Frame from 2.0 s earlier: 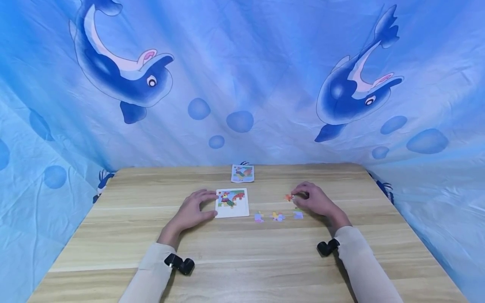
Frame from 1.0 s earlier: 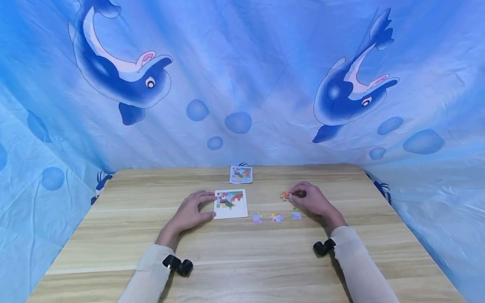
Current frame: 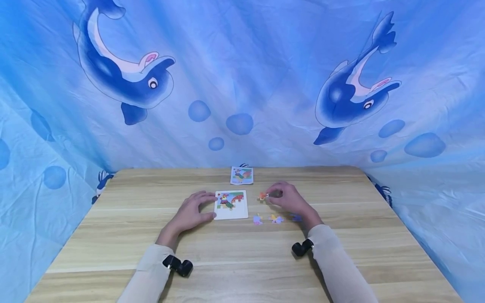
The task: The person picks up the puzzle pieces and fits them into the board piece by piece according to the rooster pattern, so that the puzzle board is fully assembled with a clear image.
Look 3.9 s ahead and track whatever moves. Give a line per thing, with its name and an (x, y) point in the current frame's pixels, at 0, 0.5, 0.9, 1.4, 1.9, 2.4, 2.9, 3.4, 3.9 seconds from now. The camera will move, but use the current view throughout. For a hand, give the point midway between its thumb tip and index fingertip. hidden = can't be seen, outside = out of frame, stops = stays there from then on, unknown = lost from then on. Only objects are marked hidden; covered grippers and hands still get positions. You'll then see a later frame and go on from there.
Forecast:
orange rooster-tail puzzle piece: (263, 197) (251, 200) (241, 201) (238, 202) stops
right hand: (263, 199) (250, 201) (241, 203) (238, 204) (237, 204) (237, 203) (232, 204) (231, 205) (243, 204)

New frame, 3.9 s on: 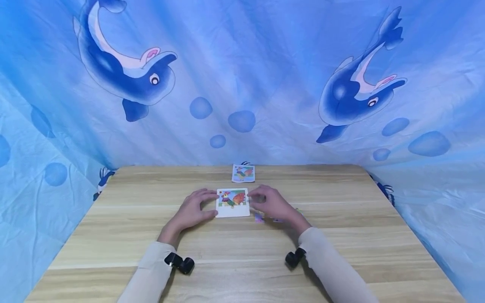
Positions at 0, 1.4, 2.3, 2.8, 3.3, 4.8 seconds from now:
purple corner puzzle piece: (258, 217) (259, 218) (250, 214) (234, 211) (225, 210) (222, 210)
right hand: (245, 203) (259, 221) (249, 218) (233, 214) (223, 212) (217, 210)

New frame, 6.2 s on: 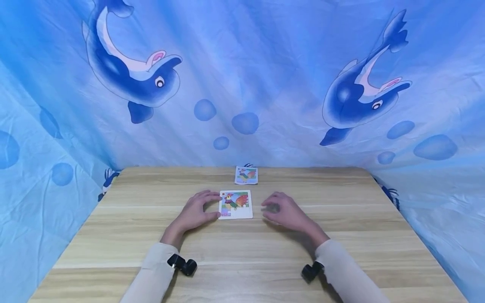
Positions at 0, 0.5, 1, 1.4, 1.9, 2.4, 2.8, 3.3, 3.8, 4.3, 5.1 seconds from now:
yellow and purple puzzle piece: hidden (282, 219) (282, 219) (280, 218) (273, 215) (262, 211) (248, 211) (239, 211) (236, 212) stops
right hand: (258, 212) (281, 222) (280, 224) (281, 222) (273, 218) (261, 213) (249, 213) (239, 213) (234, 214) (233, 213) (228, 213)

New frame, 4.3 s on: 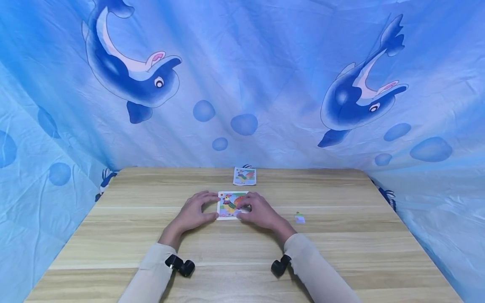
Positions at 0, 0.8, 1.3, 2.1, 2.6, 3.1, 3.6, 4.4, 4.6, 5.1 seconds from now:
purple and green puzzle piece: (300, 219) (300, 219) (300, 219) hidden hidden (300, 219) (300, 219) (292, 215) (286, 215) (267, 213)
right hand: (232, 214) (226, 214) (226, 214) (264, 208) (292, 217) (298, 220) (298, 221) (292, 218) (285, 217) (264, 215)

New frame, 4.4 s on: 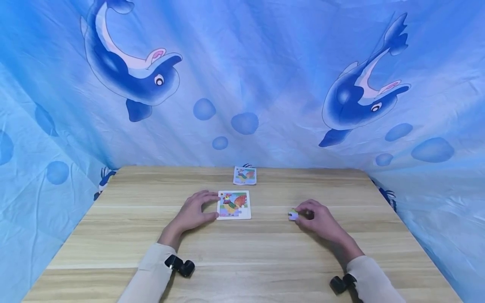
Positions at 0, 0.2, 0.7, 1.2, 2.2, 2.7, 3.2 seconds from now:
purple and green puzzle piece: (293, 215) (286, 215) (267, 213) (250, 213) (244, 212) stops
right hand: (292, 218) (285, 217) (265, 215) (248, 216) (240, 214) stops

